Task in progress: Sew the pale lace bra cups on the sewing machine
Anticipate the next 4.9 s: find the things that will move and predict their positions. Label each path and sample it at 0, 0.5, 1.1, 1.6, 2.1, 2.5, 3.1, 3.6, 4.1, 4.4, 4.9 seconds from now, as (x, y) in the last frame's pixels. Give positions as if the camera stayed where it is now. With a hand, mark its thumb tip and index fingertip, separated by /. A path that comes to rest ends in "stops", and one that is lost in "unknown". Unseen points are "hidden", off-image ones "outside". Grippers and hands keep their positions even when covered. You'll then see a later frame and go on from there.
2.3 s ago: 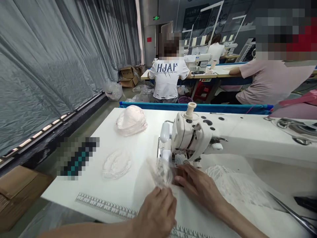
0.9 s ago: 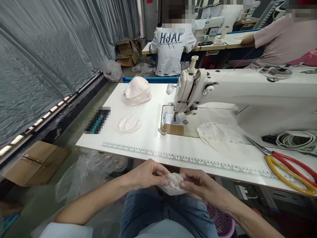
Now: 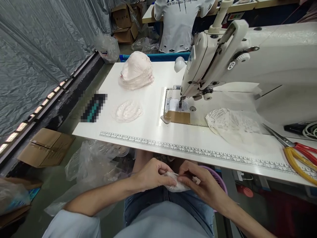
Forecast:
pale lace bra cup: (175, 183) (173, 180) (176, 182) (177, 184) (176, 183) (179, 186) (182, 187) (180, 183) (180, 181) (180, 178) (184, 182)
left hand: (179, 185)/(178, 182) (179, 184)/(178, 180) (181, 186)/(179, 183) (181, 188)/(180, 184) (181, 186)/(180, 185) (178, 180)/(177, 183) (174, 176)/(170, 177) (177, 171)/(172, 173) (170, 163)/(165, 167) (175, 164)/(170, 167) (180, 170)/(175, 172)
right hand: (179, 176)/(182, 179) (181, 181)/(180, 187) (180, 174)/(181, 178) (179, 176)/(182, 178) (178, 186)/(181, 186) (179, 185)/(185, 190) (194, 197)/(192, 198) (192, 198)/(192, 199) (198, 199)/(192, 196) (191, 185)/(188, 187) (197, 196)/(191, 193)

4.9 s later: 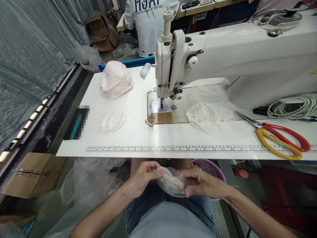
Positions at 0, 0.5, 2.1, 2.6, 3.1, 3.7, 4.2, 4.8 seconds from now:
pale lace bra cup: (171, 182) (169, 179) (155, 122) (159, 115) (157, 112) (160, 110) (158, 106) (146, 111)
left hand: (166, 171)/(163, 174) (170, 177)/(167, 178) (159, 109)/(157, 112) (157, 111)/(160, 111) (157, 105)/(155, 111) (158, 112)/(160, 117) (158, 108)/(159, 109) (145, 127)/(143, 120)
right hand: (184, 194)/(180, 191) (169, 177)/(177, 181) (173, 112)/(165, 114) (169, 115)/(164, 116) (167, 116)/(166, 117) (168, 116)/(164, 117) (167, 115)/(164, 113) (167, 120)/(165, 122)

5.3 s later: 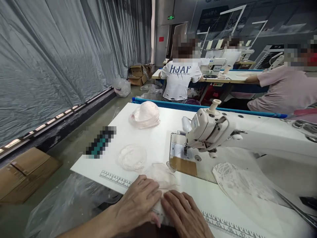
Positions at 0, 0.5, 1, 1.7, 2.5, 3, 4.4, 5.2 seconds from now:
pale lace bra cup: (161, 182) outside outside (166, 179) (174, 154) (165, 151) (167, 145) (169, 141)
left hand: (164, 225)/(162, 193) (163, 226)/(167, 227) outside (177, 160)/(172, 161) (177, 142)/(179, 146) (181, 161)/(185, 164) (182, 154)/(187, 156) (185, 154)/(191, 156)
right hand: (165, 225)/(162, 199) (183, 234)/outside outside (182, 175)/(189, 189) (197, 167)/(185, 162) (203, 166)/(189, 155) (202, 167)/(189, 162) (201, 166)/(190, 160)

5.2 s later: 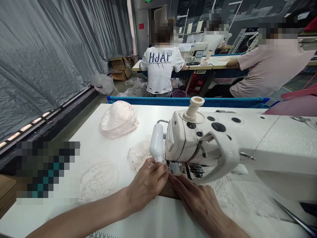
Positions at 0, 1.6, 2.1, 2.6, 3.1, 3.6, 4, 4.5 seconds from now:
pale lace bra cup: (143, 157) (146, 174) (197, 202) (198, 195) (198, 188) (226, 202) stops
pale lace bra cup: (240, 197) (240, 197) outside outside outside outside outside outside
left hand: (163, 173)/(171, 173) (167, 227)/(174, 223) outside outside/(178, 231) outside/(166, 236) outside outside outside
right hand: (185, 185)/(172, 178) outside unknown

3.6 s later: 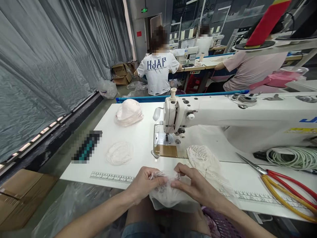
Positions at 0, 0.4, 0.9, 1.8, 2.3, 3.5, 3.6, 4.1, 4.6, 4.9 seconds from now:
pale lace bra cup: (168, 192) (169, 196) (162, 213) (160, 222) (171, 179) (167, 158) (167, 156) (167, 150) (171, 145) (169, 144)
left hand: (169, 178)/(167, 186) (165, 189)/(167, 178) (162, 211)/(159, 209) (156, 210)/(152, 221) (164, 161)/(158, 166) (162, 147)/(165, 145) (161, 146)/(165, 142) (161, 137)/(163, 137) (164, 151)/(163, 154) (163, 145)/(163, 148)
right hand: (171, 181)/(176, 179) (174, 178)/(169, 174) (163, 195)/(163, 197) (161, 200)/(170, 208) (170, 156)/(171, 159) (170, 156)/(170, 153) (171, 155)/(171, 150) (172, 145)/(172, 141) (170, 155)/(171, 154) (170, 147)/(170, 149)

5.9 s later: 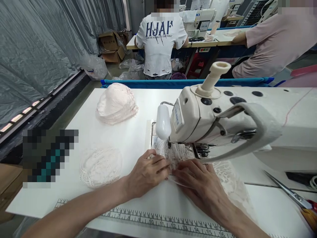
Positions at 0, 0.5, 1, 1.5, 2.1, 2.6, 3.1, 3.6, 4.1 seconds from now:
pale lace bra cup: (174, 159) (174, 158) (174, 158) (172, 153) (171, 151) (167, 148) (169, 146) (154, 164) (142, 197)
left hand: (168, 170)/(170, 171) (169, 169)/(172, 171) (169, 170)/(172, 173) (170, 172)/(173, 172) (167, 152)/(172, 150) (167, 157)/(171, 157) (163, 148)/(168, 147) (146, 185)/(152, 184) (167, 171)/(187, 163)
right hand: (181, 177)/(173, 173) (181, 180)/(176, 180) (183, 179)/(177, 182) (175, 199)/(176, 171) (174, 168)/(174, 150) (176, 178)/(175, 160) (178, 165)/(177, 152) (181, 169)/(173, 165) (182, 187)/(170, 187)

